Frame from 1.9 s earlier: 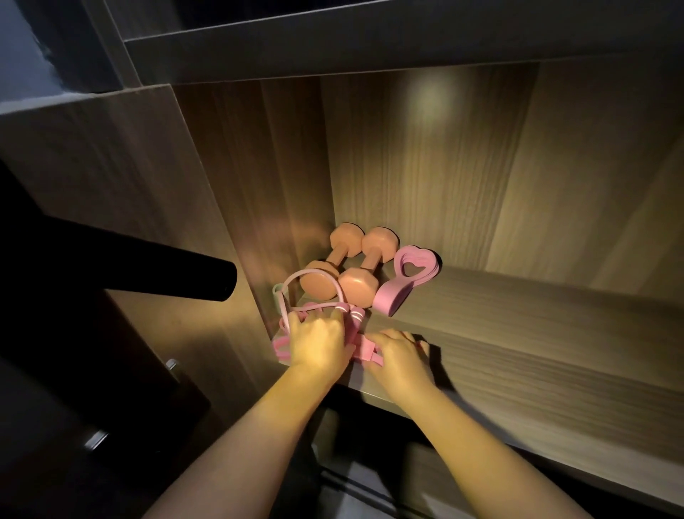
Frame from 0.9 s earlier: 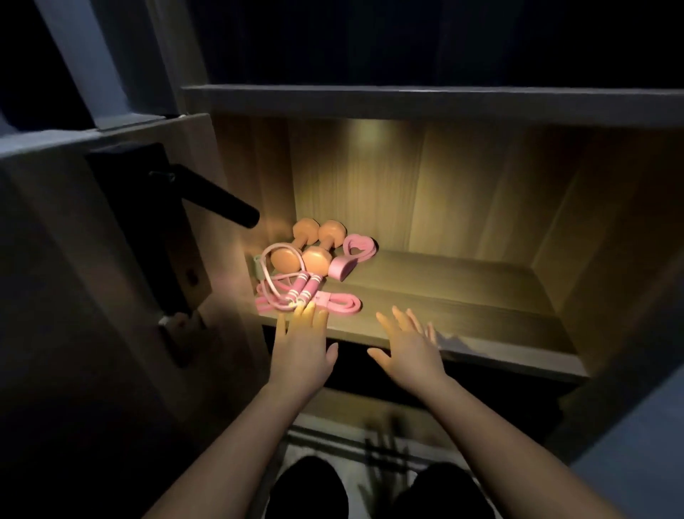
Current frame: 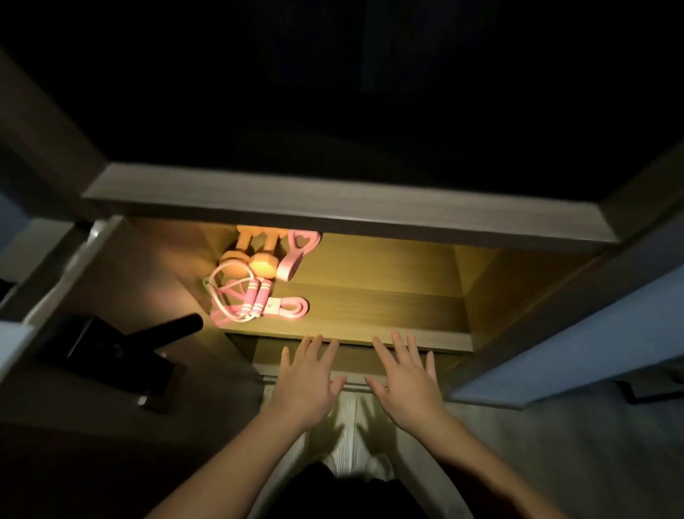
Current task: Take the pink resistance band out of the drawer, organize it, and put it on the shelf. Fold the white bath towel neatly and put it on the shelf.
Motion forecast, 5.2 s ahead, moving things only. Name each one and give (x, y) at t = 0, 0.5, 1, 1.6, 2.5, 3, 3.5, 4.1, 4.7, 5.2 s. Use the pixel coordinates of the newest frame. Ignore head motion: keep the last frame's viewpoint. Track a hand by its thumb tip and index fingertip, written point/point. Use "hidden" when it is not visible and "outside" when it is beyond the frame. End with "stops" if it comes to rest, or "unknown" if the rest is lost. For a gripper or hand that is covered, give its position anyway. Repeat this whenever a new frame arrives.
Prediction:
left hand: (346, 369)/(334, 331) (471, 384)/(474, 345) outside outside outside outside outside outside outside outside
right hand: (366, 371)/(375, 331) (481, 380)/(503, 346) outside outside outside outside outside outside outside outside

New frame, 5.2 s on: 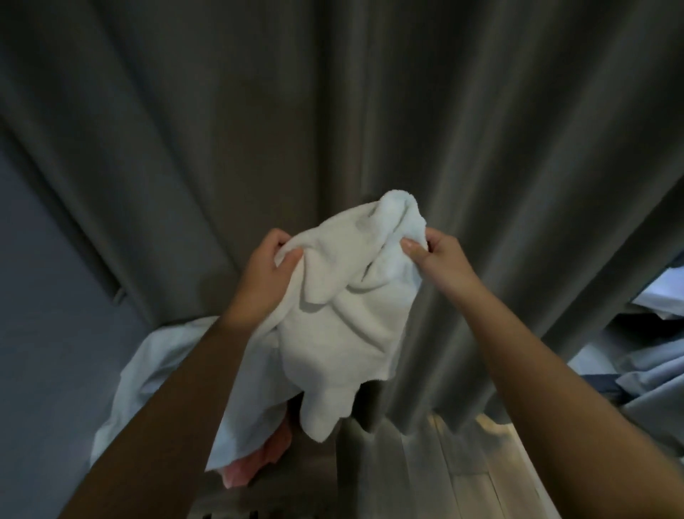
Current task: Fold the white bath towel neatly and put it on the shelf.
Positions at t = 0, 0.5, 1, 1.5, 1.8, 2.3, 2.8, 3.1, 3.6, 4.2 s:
white bath towel: (331, 316) (304, 305) (295, 261) outside outside hidden hidden hidden outside outside
left hand: (297, 249)/(293, 252) (249, 144)/(243, 154) outside unknown
right hand: (404, 241)/(400, 243) (379, 182)/(372, 186) (339, 51)/(334, 72) outside unknown

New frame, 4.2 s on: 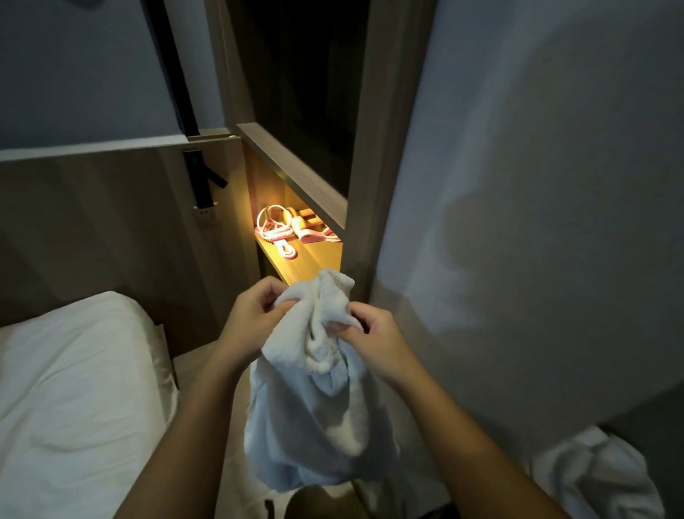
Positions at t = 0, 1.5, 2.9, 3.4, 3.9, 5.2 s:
white bath towel: (318, 385) (236, 272) (161, 330) (191, 351) (190, 347) (187, 344)
left hand: (301, 300)/(297, 299) (256, 240)/(254, 242) (192, 281)/(186, 284) (226, 313)/(224, 311) (228, 308)/(224, 311) (221, 332)/(211, 326)
right hand: (329, 321)/(325, 322) (260, 256)/(256, 254) (186, 298)/(185, 295) (224, 327)/(243, 323) (218, 338)/(212, 342) (234, 341)/(230, 335)

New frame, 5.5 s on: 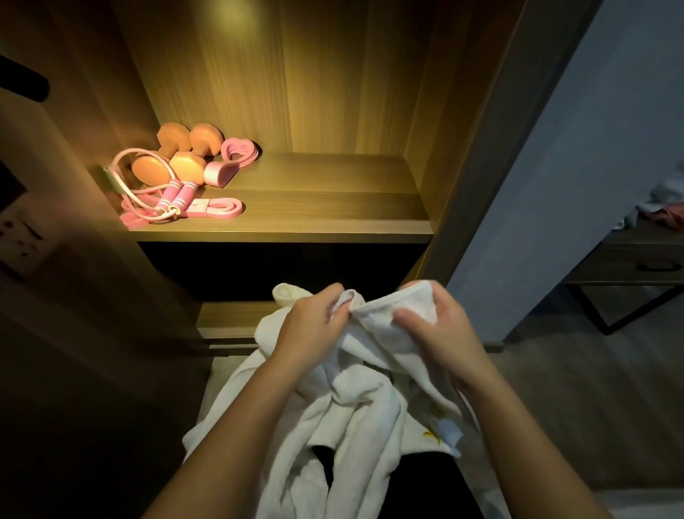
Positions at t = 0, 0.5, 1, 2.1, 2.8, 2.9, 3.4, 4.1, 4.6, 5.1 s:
white bath towel: (347, 396) (366, 382) (357, 402) (361, 386) (352, 369) (345, 372) (331, 401) (336, 404) (341, 384) (329, 415)
left hand: (351, 300)/(343, 316) (324, 280)/(313, 294) (370, 267)/(379, 279) (380, 275)/(374, 282) (315, 266)/(304, 281) (337, 268)/(320, 277) (353, 303)/(343, 304) (347, 290)/(347, 296) (286, 294)/(284, 295) (334, 311)/(326, 329)
right hand: (397, 304)/(399, 296) (479, 271)/(472, 276) (382, 306)/(369, 286) (388, 296)/(376, 260) (447, 271)/(440, 255) (414, 281)/(411, 246) (372, 295)/(361, 290) (362, 304)/(352, 271) (425, 273)/(418, 275) (364, 303)/(351, 296)

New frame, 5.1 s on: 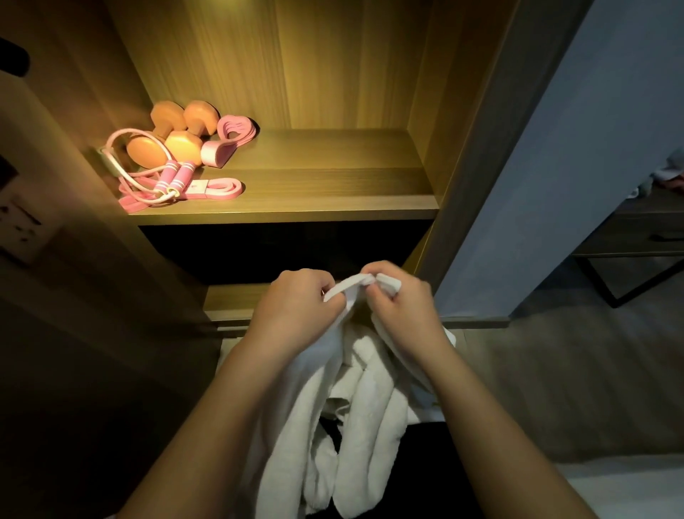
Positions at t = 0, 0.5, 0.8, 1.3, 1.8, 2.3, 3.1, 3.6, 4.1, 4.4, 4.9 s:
white bath towel: (337, 391) (340, 381) (340, 378) (329, 387) (336, 357) (335, 365) (334, 333) (337, 352) (335, 362) (339, 364) (361, 323)
left hand: (339, 288)/(332, 306) (339, 325)/(327, 330) (326, 308)/(323, 321) (345, 295)/(340, 302) (275, 329)/(273, 346) (338, 314)/(334, 314) (224, 279)/(252, 291) (328, 300)/(330, 313) (348, 302)/(358, 304) (343, 302)/(349, 310) (373, 233)/(346, 212)
right hand: (369, 279)/(355, 273) (445, 254)/(429, 254) (437, 256)/(425, 247) (360, 292)/(358, 293) (404, 264)/(399, 263) (359, 298)/(348, 302) (430, 270)/(417, 267) (361, 311)/(356, 315) (351, 301)/(352, 305) (354, 300)/(348, 283) (349, 197)/(356, 202)

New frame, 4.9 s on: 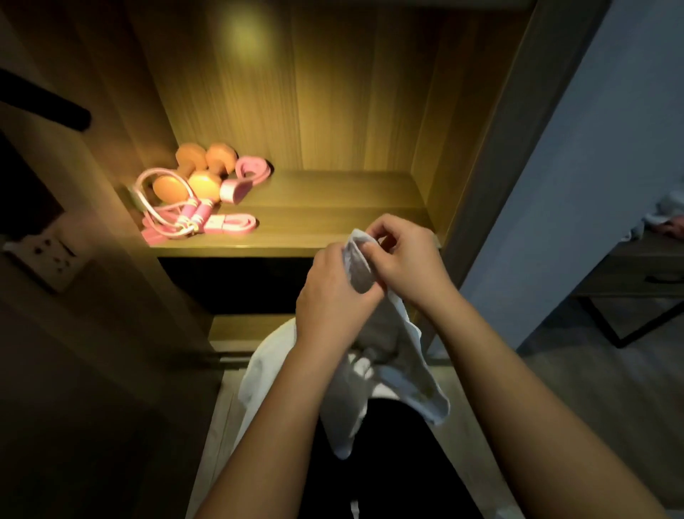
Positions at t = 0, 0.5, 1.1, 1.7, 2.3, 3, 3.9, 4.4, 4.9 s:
white bath towel: (369, 358) (402, 217) (482, 27) outside (413, 318) (374, 420) (376, 411) (373, 416) (367, 433)
left hand: (381, 274)/(357, 254) (371, 46)/(359, 16) outside unknown
right hand: (360, 241)/(366, 245) outside unknown

